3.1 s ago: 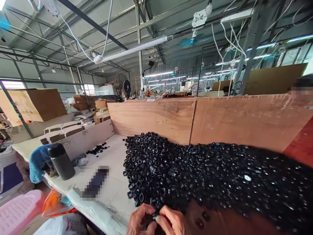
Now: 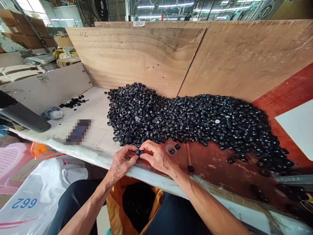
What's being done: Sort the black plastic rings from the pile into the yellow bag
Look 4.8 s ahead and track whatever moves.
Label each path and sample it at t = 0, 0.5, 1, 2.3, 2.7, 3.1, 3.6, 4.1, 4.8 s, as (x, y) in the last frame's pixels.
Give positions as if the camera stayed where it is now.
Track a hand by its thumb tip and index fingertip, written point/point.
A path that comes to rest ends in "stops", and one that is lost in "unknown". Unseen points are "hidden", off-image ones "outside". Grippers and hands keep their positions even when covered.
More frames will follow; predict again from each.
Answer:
black plastic ring: (138, 153) (138, 151) (137, 153) (137, 151) (137, 152) (137, 151) (137, 152) (134, 171) (127, 205)
left hand: (137, 156)/(137, 151) (136, 156)/(137, 151) (136, 157)/(138, 152) (137, 156)/(137, 151) (137, 156)/(136, 150) (136, 156)/(136, 150) (137, 156)/(137, 151) (135, 175)/(136, 168) (127, 209)/(130, 203)
right hand: (143, 154)/(139, 151) (140, 153)/(139, 150) (140, 153)/(137, 155) (141, 152)/(138, 148) (139, 153)/(142, 158) (139, 154)/(142, 156) (142, 153)/(139, 153) (140, 168)/(139, 173) (131, 210)/(130, 209)

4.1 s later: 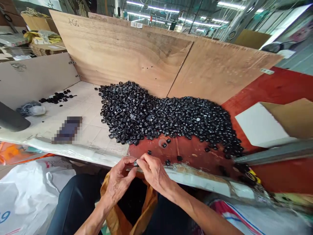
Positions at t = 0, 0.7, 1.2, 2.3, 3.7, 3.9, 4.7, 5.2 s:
black plastic ring: (135, 163) (130, 194) (132, 197) hidden hidden hidden hidden hidden
left hand: (136, 167)/(136, 161) (130, 199)/(132, 193) (129, 199)/(134, 197) (137, 155)/(137, 150) (135, 155)/(136, 151) (134, 154)/(136, 150) (136, 156)/(137, 154) (135, 155)/(137, 153)
right hand: (140, 160)/(140, 165) (134, 198)/(132, 198) (136, 189)/(138, 198) (140, 154)/(140, 151) (139, 154)/(136, 152) (138, 154)/(137, 150) (138, 153)/(140, 159) (139, 153)/(139, 158)

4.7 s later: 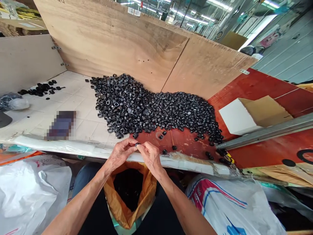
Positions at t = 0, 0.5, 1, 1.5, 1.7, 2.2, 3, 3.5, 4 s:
black plastic ring: (135, 135) (135, 135) (135, 135) (135, 135) (135, 135) (135, 135) (137, 136) (137, 143) (139, 145)
black plastic cap: (165, 151) (165, 151) (165, 151) (165, 151) (165, 151) (165, 151) (166, 151) (148, 145) (140, 145)
left hand: (138, 148)/(138, 146) (137, 148)/(137, 145) (137, 147)/(138, 144) (138, 148)/(138, 145) (137, 147)/(137, 145) (137, 150)/(138, 148) (137, 141)/(137, 136) (139, 146)/(136, 141) (140, 149)/(139, 144)
right hand: (139, 145)/(141, 151) (140, 145)/(139, 149) (140, 147)/(137, 146) (140, 145)/(139, 149) (139, 147)/(140, 150) (140, 150)/(139, 148) (167, 152)/(164, 148) (147, 148)/(147, 144) (142, 148)/(140, 145)

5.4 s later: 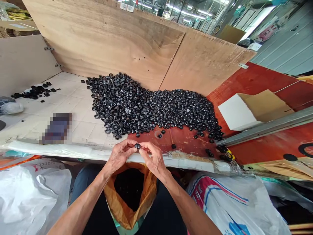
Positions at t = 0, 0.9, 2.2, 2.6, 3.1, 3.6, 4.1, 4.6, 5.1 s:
black plastic ring: (137, 146) (138, 147) (140, 150) (140, 149) (141, 151) hidden hidden hidden hidden
left hand: (137, 149)/(136, 145) (138, 150)/(138, 147) (139, 152)/(141, 149) (139, 152)/(139, 149) (139, 153)/(141, 154) (135, 172)/(139, 170) (125, 148)/(122, 150) (137, 140)/(123, 123) (142, 140)/(128, 123)
right hand: (141, 148)/(140, 148) (140, 149)/(139, 149) (141, 145)/(144, 155) (142, 149)/(141, 151) (140, 147)/(144, 154) (151, 142)/(152, 145) (150, 144)/(151, 147) (159, 142)/(158, 142) (151, 135)/(159, 126)

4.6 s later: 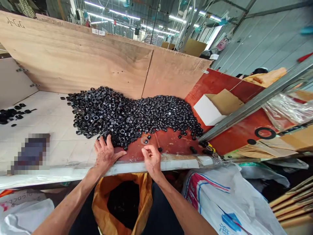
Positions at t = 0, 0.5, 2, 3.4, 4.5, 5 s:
left hand: (125, 150)/(108, 136) (129, 150)/(114, 135) (128, 156)/(128, 149) (120, 156)/(116, 158) (120, 157)/(116, 153) (122, 158)/(120, 154)
right hand: (145, 149)/(145, 149) (138, 143)/(146, 133) (134, 158)/(132, 158) (130, 156)/(128, 153) (122, 156)/(122, 153) (122, 155)/(123, 150)

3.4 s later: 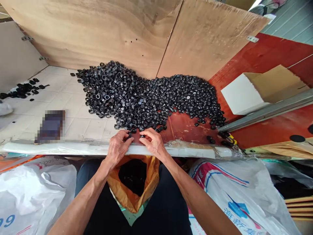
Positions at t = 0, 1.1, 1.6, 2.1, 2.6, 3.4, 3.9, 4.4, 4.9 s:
black plastic ring: (129, 136) (131, 136) (132, 136) (132, 137) (131, 136) (131, 138) (131, 138) (131, 154) hidden
left hand: (131, 138)/(128, 140) (133, 140)/(128, 135) (135, 141)/(132, 136) (135, 141)/(132, 136) (134, 140)/(130, 136) (133, 143)/(131, 137) (133, 142)/(131, 138) (131, 154)/(131, 150) (129, 132)/(128, 128)
right hand: (141, 139)/(140, 136) (135, 139)/(134, 135) (134, 138)/(135, 132) (136, 135)/(134, 140) (136, 138)/(138, 145) (135, 139)/(134, 140) (135, 137)/(135, 140) (133, 148)/(133, 149) (136, 135)/(133, 132)

